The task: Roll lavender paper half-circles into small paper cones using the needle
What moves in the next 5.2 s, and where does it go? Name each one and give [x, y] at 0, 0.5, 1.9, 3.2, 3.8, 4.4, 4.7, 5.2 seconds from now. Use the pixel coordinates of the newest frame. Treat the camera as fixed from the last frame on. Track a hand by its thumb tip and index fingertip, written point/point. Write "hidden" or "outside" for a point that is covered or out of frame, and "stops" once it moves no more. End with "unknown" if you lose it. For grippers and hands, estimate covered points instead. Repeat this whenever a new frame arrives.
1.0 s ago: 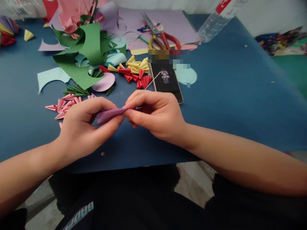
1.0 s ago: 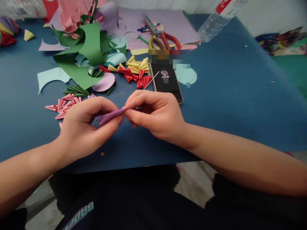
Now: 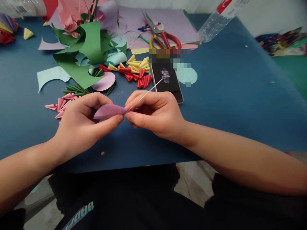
lavender paper half-circle: [109, 111] [111, 114] [112, 115] [112, 114] [110, 114] [108, 115] [110, 116] [109, 118]
long thin needle: [145, 95] [146, 90] [149, 88] [146, 83] [146, 85] [147, 91] [147, 92] [146, 96]
left hand: [120, 117]/[114, 116] [122, 117]/[120, 123] [120, 116]/[123, 121] [121, 115]/[120, 123] [121, 115]/[123, 120] [121, 114]/[119, 121] [121, 116]/[124, 121] [120, 116]/[123, 121]
right hand: [120, 127]/[124, 117] [120, 127]/[128, 116] [121, 118]/[126, 118] [120, 120]/[127, 114] [120, 126]/[126, 117] stops

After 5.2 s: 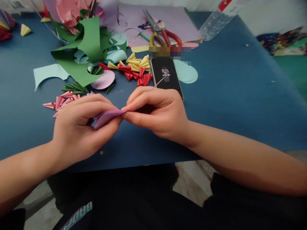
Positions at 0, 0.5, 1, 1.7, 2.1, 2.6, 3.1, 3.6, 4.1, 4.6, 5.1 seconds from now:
lavender paper half-circle: [108, 117] [111, 114] [108, 114] [111, 117] [114, 117] [122, 124] [128, 123] [128, 122] [128, 124] [129, 123] [126, 124]
long thin needle: [146, 94] [149, 94] [140, 87] [135, 91] [131, 99] [119, 104] [105, 106] [104, 105] [105, 100] [107, 104] [113, 100]
left hand: [119, 115]/[123, 120] [122, 114]/[125, 116] [121, 116]/[120, 123] [118, 117]/[119, 126] [124, 116]/[124, 116] [129, 115]/[122, 106] [125, 113]/[117, 111] [127, 112]/[120, 112] [127, 109]/[120, 110] [130, 109]/[117, 111] [130, 116]/[124, 120]
right hand: [119, 124]/[122, 118] [119, 123]/[126, 116] [122, 120]/[124, 116] [119, 121]/[126, 118] [125, 117]/[127, 119] [123, 110]/[124, 112] [123, 115]/[125, 115] [122, 111]/[124, 112] [118, 114]/[125, 116] [117, 117]/[126, 116] [117, 116]/[126, 114]

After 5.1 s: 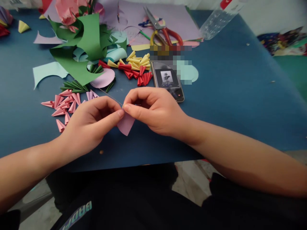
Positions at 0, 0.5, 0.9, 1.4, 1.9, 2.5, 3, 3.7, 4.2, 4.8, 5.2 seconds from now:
lavender paper half-circle: [126, 123] [123, 125] [123, 126] [116, 110] [113, 110] [114, 107] [111, 107] [112, 109] [113, 112] stops
long thin needle: [113, 99] [113, 93] [116, 93] [121, 88] [111, 90] [126, 85] [132, 82] [134, 83] [136, 85] [141, 88] [138, 87]
left hand: [130, 115]/[124, 119] [123, 113]/[120, 118] [124, 114]/[121, 119] [135, 118]/[125, 116] [138, 113]/[121, 120] [133, 116]/[121, 117] [127, 114]/[120, 120] [128, 113]/[124, 119] [124, 115]/[120, 126] [122, 115]/[115, 127] [123, 114]/[119, 124]
right hand: [117, 115]/[126, 113] [119, 117]/[125, 113] [125, 114]/[127, 115] [120, 109]/[127, 107] [115, 104]/[122, 107] [114, 101]/[126, 104] [115, 110]/[121, 108] [118, 114]/[123, 112] [117, 118]/[123, 114] [118, 120]/[124, 116] [117, 120]/[124, 113]

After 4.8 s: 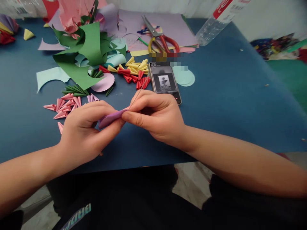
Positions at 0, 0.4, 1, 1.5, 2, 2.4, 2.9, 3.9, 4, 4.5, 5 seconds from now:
lavender paper half-circle: [112, 118] [112, 116] [109, 116] [108, 113] stops
long thin needle: [138, 94] [136, 92] [133, 98] [129, 93] [127, 87] [125, 88] [128, 90] [126, 89] [126, 89] [131, 89] [132, 90]
left hand: [121, 118]/[115, 130] [123, 117]/[118, 127] [120, 117]/[118, 124] [120, 116]/[120, 118] [121, 114]/[116, 119] [120, 115]/[114, 120] [119, 114]/[112, 123] [119, 115]/[112, 123] [118, 115]/[112, 124] [120, 115]/[118, 119] [122, 115]/[119, 117]
right hand: [117, 123]/[123, 119] [117, 123]/[123, 116] [153, 86]/[172, 80] [153, 87]/[150, 85] [113, 115]/[118, 113] [116, 116]/[117, 114] [117, 115]/[119, 113] [112, 120]/[120, 113] [113, 120]/[120, 113] stops

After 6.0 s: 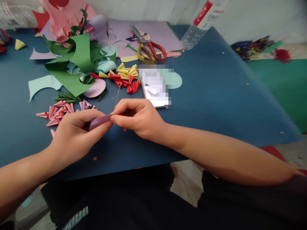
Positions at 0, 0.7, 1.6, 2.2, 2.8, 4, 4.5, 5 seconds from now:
long thin needle: [118, 96] [119, 99] [117, 97] [117, 95] [119, 95] [121, 100] [126, 103] [124, 103]
left hand: [113, 122]/[110, 127] [114, 127]/[109, 136] [111, 122]/[108, 129] [116, 123]/[109, 129] [113, 123]/[108, 129] [111, 122]/[104, 134] [112, 124]/[108, 132] [111, 124]/[111, 130]
right hand: [104, 126]/[114, 120] [108, 136]/[122, 126] [106, 129]/[112, 121] [105, 130]/[112, 118] [106, 129]/[112, 118] [105, 132]/[118, 123] [107, 134]/[119, 127] [109, 125]/[111, 123]

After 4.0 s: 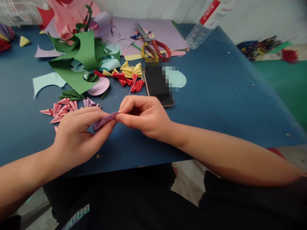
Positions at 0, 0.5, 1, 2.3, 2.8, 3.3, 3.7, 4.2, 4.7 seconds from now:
lavender paper half-circle: [106, 119] [107, 123] [105, 121] [105, 123] [105, 128] [104, 124] [105, 125] [106, 123] [107, 122]
long thin needle: [127, 98] [132, 100] [130, 100] [135, 105] [134, 113] [130, 104] [129, 110] [135, 107] [126, 102]
left hand: [116, 120]/[109, 131] [117, 122]/[113, 130] [116, 122]/[115, 128] [114, 123]/[118, 127] [113, 125]/[117, 131] [114, 123]/[115, 128] [114, 124]/[117, 128] [114, 122]/[121, 126] [115, 122]/[110, 133]
right hand: [111, 129]/[123, 120] [112, 131]/[124, 124] [114, 123]/[117, 121] [114, 125]/[117, 123] [113, 133]/[118, 128] [115, 124]/[115, 123] [116, 125]/[117, 124] [114, 126]/[118, 124] [113, 124]/[113, 121]

